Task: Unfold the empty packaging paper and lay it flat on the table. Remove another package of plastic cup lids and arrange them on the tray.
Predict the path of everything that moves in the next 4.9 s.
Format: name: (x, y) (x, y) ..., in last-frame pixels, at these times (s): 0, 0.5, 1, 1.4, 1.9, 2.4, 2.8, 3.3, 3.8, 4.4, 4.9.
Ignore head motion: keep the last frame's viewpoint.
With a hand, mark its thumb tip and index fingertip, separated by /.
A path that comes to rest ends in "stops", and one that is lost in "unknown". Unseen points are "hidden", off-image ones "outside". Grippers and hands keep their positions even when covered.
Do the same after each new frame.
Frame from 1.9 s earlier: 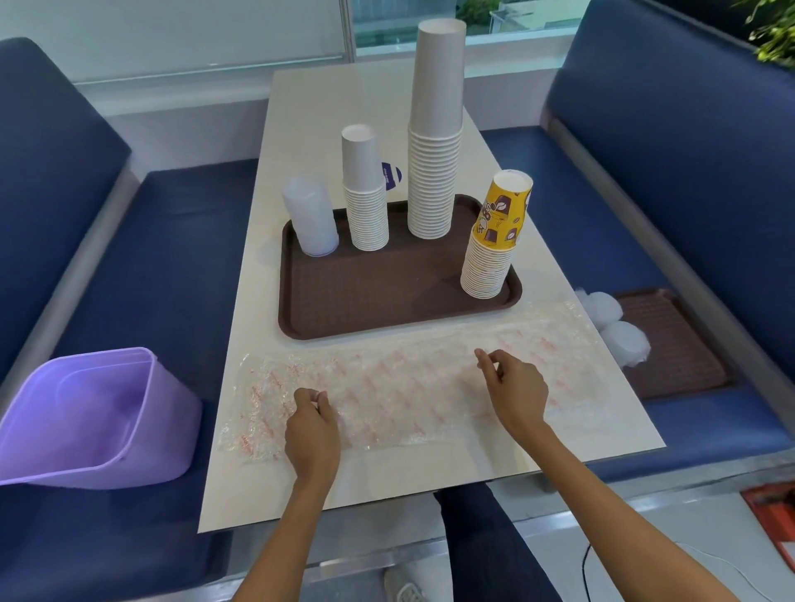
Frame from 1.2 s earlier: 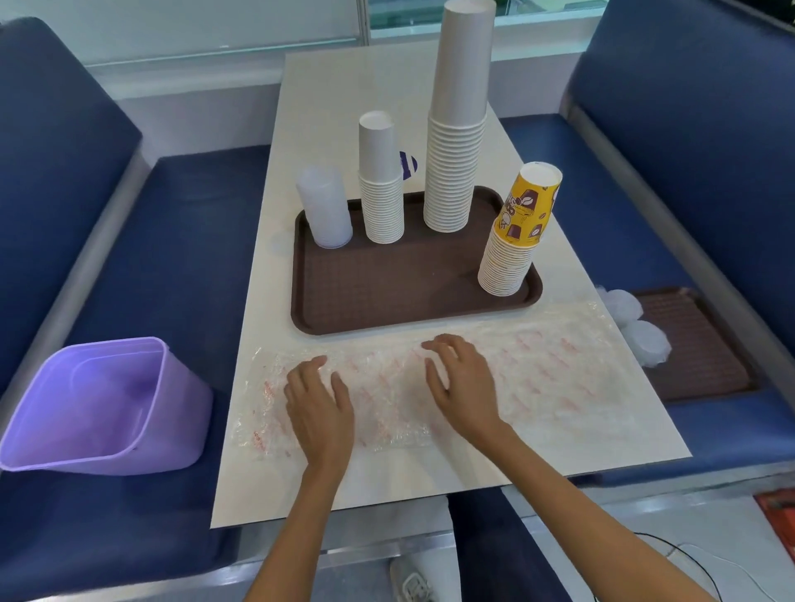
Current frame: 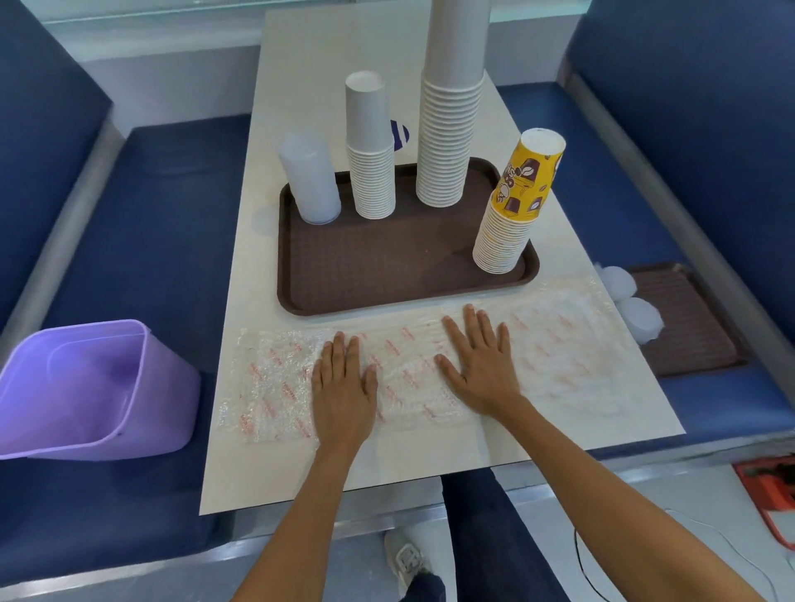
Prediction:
wrapped stack of plastic cup lids: (598, 271) (598, 271) (598, 271) (598, 271) (598, 271) (603, 282) (706, 222) (628, 255) (391, 274) (378, 243) (371, 233)
left hand: (369, 357)/(353, 347) (370, 360)/(352, 334) (592, 285)/(590, 278) (678, 259)/(651, 245) (619, 284)/(572, 258) (623, 284)/(587, 262) (738, 206)/(677, 178) (693, 226)/(599, 203) (415, 240)/(364, 210) (393, 214)/(361, 184) (383, 208)/(361, 181)
right hand: (440, 353)/(449, 311) (466, 337)/(463, 315) (637, 277)/(617, 303) (702, 269)/(684, 288) (640, 269)/(617, 287) (620, 281)/(597, 289) (707, 212)/(702, 220) (630, 242)/(613, 241) (408, 284)/(408, 253) (372, 260)/(397, 222) (360, 256)/(382, 212)

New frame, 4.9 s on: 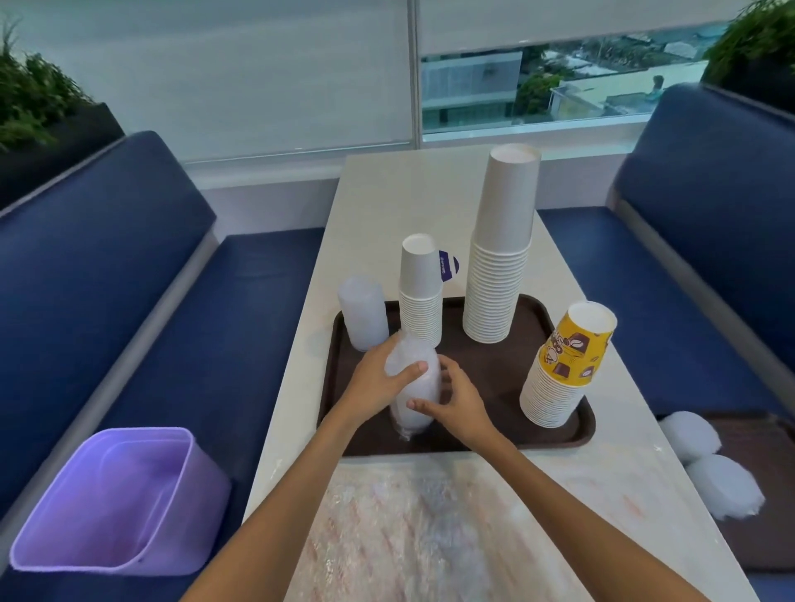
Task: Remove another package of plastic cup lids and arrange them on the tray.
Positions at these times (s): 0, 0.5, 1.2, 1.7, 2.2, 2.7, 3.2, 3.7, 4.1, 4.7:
wrapped stack of plastic cup lids: (414, 382) (413, 384) (412, 384) (412, 383) (413, 385) (415, 385) (419, 386) (419, 386) (432, 384) (435, 387)
left hand: (427, 361)/(409, 329) (419, 351)/(414, 348) (405, 340)/(412, 331) (383, 341)/(396, 344) (403, 352)/(399, 360) (404, 354)/(396, 354) (412, 365)/(407, 374) (409, 359)/(404, 366) (424, 360)/(411, 369) (434, 354)/(425, 338)
right hand: (400, 403)/(427, 356) (387, 387)/(414, 338) (389, 390)/(419, 337) (396, 408)/(421, 358) (401, 419)/(422, 370) (399, 395)/(432, 340) (416, 422)/(430, 382) (409, 408)/(435, 358) (412, 400)/(443, 346) (414, 391)/(444, 346)

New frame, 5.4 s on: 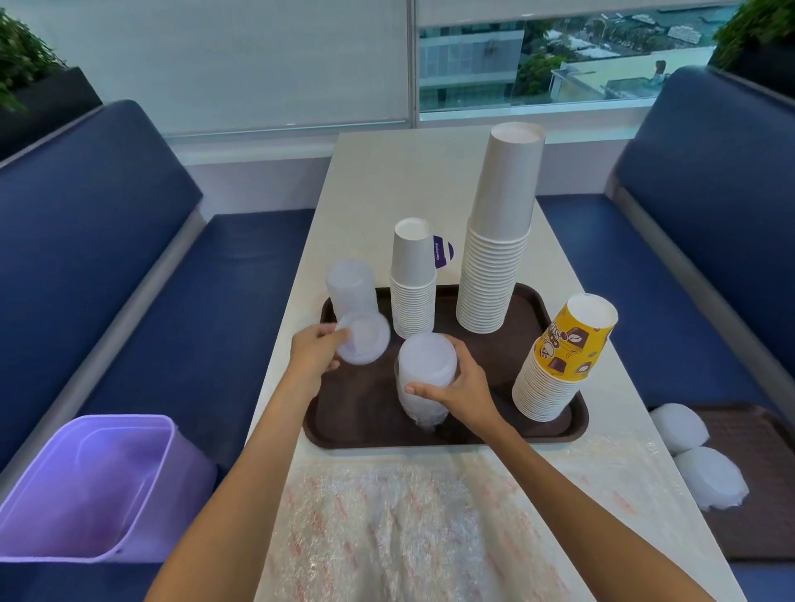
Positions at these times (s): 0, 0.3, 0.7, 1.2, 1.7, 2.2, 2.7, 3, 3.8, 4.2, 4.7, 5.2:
translucent plastic cup lid: (363, 336) (352, 364) (357, 364) (354, 372) (354, 372) (354, 372) hidden hidden hidden hidden hidden hidden
translucent plastic cup lid: hidden hidden hidden hidden (431, 345) (421, 323) (354, 365) (355, 369) (356, 366) (359, 363) (346, 362) (346, 362)
left hand: (346, 328)/(342, 326) (339, 363)/(330, 362) (341, 363)/(326, 357) (394, 325)/(392, 318) (426, 339)/(417, 325) (404, 308)/(396, 300) (338, 358)/(331, 354) (338, 358)/(328, 352) (370, 378)/(341, 348) (373, 375)/(347, 344) (400, 317)/(394, 306) (429, 333)/(416, 320)
right hand: (406, 386)/(434, 337) (406, 382)/(435, 334) (407, 382)/(434, 335) (407, 385)/(437, 329) (414, 376)/(437, 330) stops

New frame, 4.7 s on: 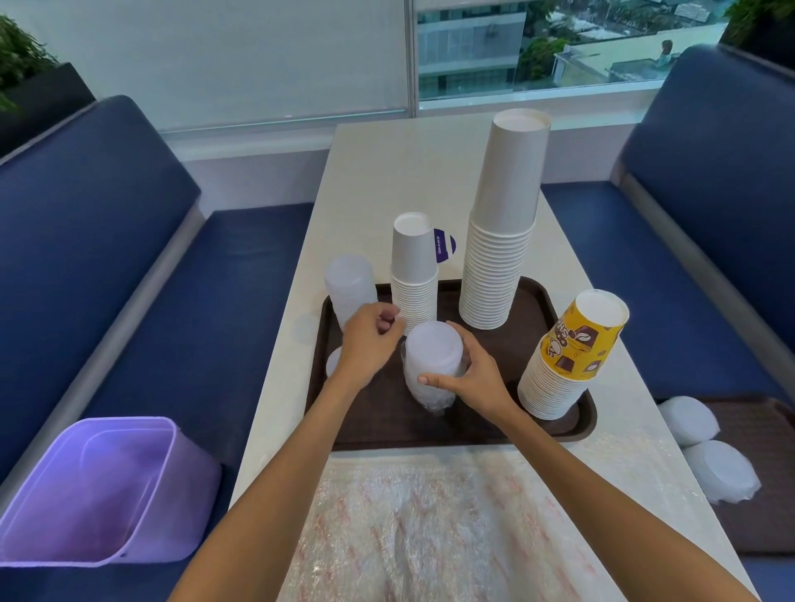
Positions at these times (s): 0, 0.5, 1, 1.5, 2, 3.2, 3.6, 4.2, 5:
translucent plastic cup lid: hidden (437, 344) (390, 328) (348, 362) (355, 360) (347, 369) (347, 369) (347, 369) hidden
translucent plastic cup lid: hidden hidden hidden hidden hidden hidden (438, 349) (353, 345) (352, 358)
left hand: (401, 315)/(395, 304) (431, 331)/(418, 318) (376, 314)/(372, 308) (330, 353)/(323, 350) (374, 371)/(341, 335) (427, 342)/(416, 329) (427, 334)/(417, 323) (338, 338)/(332, 340) (372, 367)/(337, 334)

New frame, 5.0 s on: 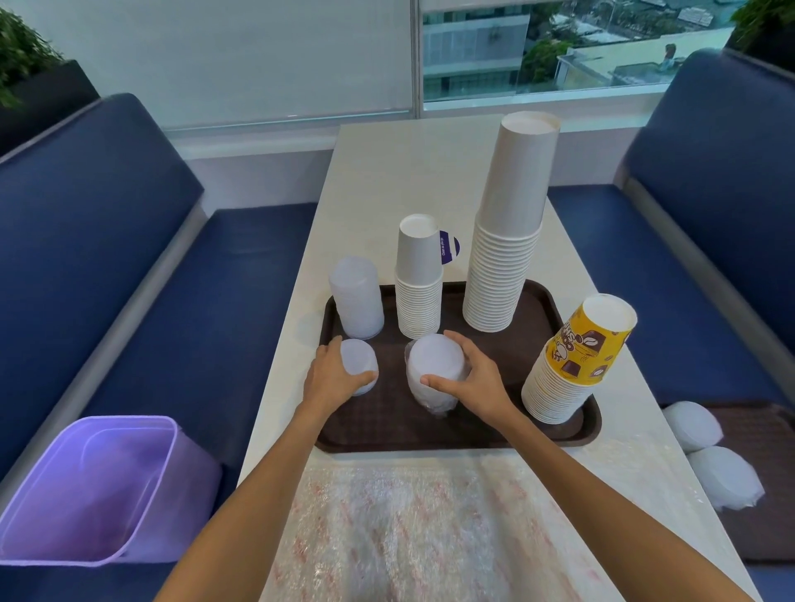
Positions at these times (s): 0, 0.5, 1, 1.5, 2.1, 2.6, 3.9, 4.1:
translucent plastic cup lid: hidden hidden hidden (440, 355) (360, 336) (347, 355) (343, 350) (343, 350)
left hand: (375, 368)/(341, 334) (374, 332)/(343, 310) (431, 346)/(419, 329) (439, 346)/(425, 330) (344, 325)/(335, 324) (331, 342)/(319, 343) (418, 335)/(415, 315) (430, 346)/(424, 325)

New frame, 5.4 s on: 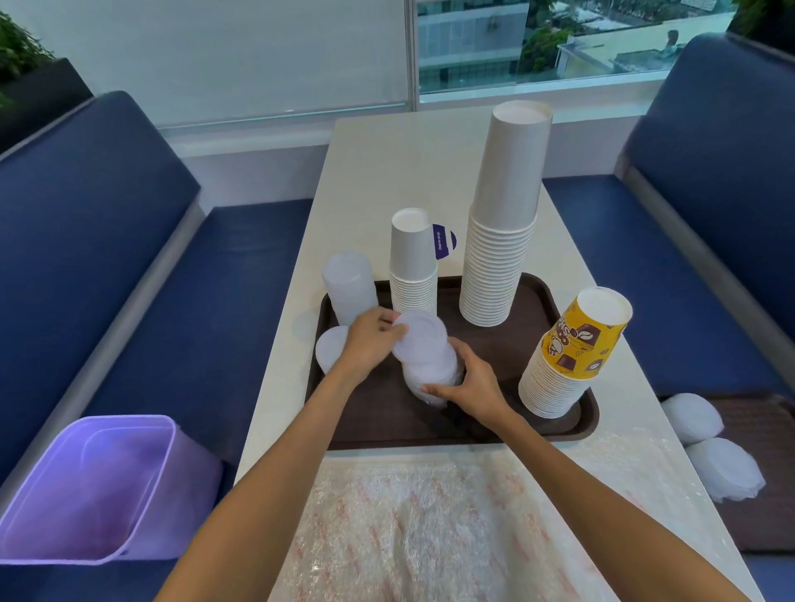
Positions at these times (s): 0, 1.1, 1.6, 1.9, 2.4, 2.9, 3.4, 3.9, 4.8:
translucent plastic cup lid: (419, 336) (341, 345) (343, 340) (343, 340) (343, 340) (343, 340) (343, 340) hidden hidden
translucent plastic cup lid: hidden hidden hidden hidden hidden hidden (432, 355) (335, 334) (341, 339)
left hand: (402, 325)/(398, 319) (362, 351)/(327, 319) (372, 334)/(337, 301) (425, 343)/(418, 318) (424, 364)/(402, 349) (429, 351)/(416, 333) (424, 335)/(416, 325) (317, 322)/(309, 321) (364, 345)/(324, 313)

